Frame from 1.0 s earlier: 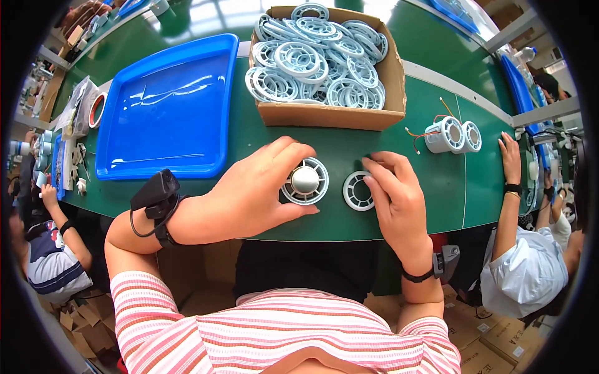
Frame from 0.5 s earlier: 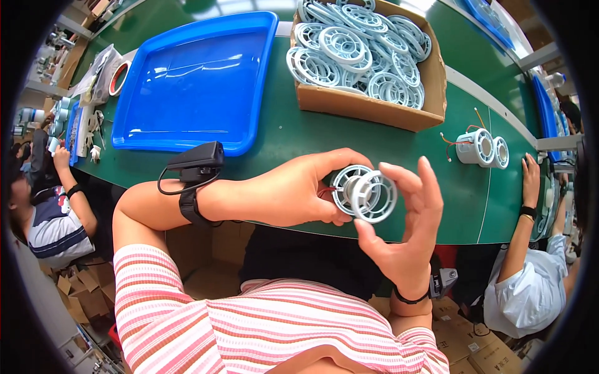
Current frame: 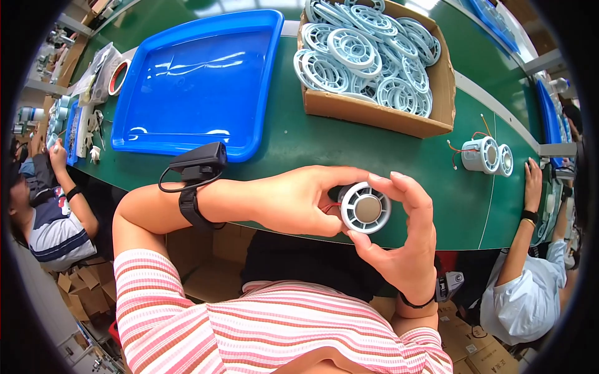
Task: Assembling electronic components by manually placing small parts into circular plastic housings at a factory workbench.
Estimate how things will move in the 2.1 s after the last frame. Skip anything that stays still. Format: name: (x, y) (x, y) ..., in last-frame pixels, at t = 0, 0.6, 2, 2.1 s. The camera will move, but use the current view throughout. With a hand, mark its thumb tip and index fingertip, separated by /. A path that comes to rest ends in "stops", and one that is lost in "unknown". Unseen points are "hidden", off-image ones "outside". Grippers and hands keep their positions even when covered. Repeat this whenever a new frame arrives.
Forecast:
light blue motor housing with wires: (357, 205) (373, 192) (520, 151) (520, 151)
light blue spoked ring cover: (366, 208) (372, 194) (525, 149) (525, 149)
left hand: (352, 229)/(376, 184) (358, 202)/(367, 165) (341, 181)/(357, 167) (341, 180)/(357, 167)
right hand: (356, 231)/(393, 170) (359, 205)/(381, 165) (514, 145)/(532, 142) (514, 144)/(533, 142)

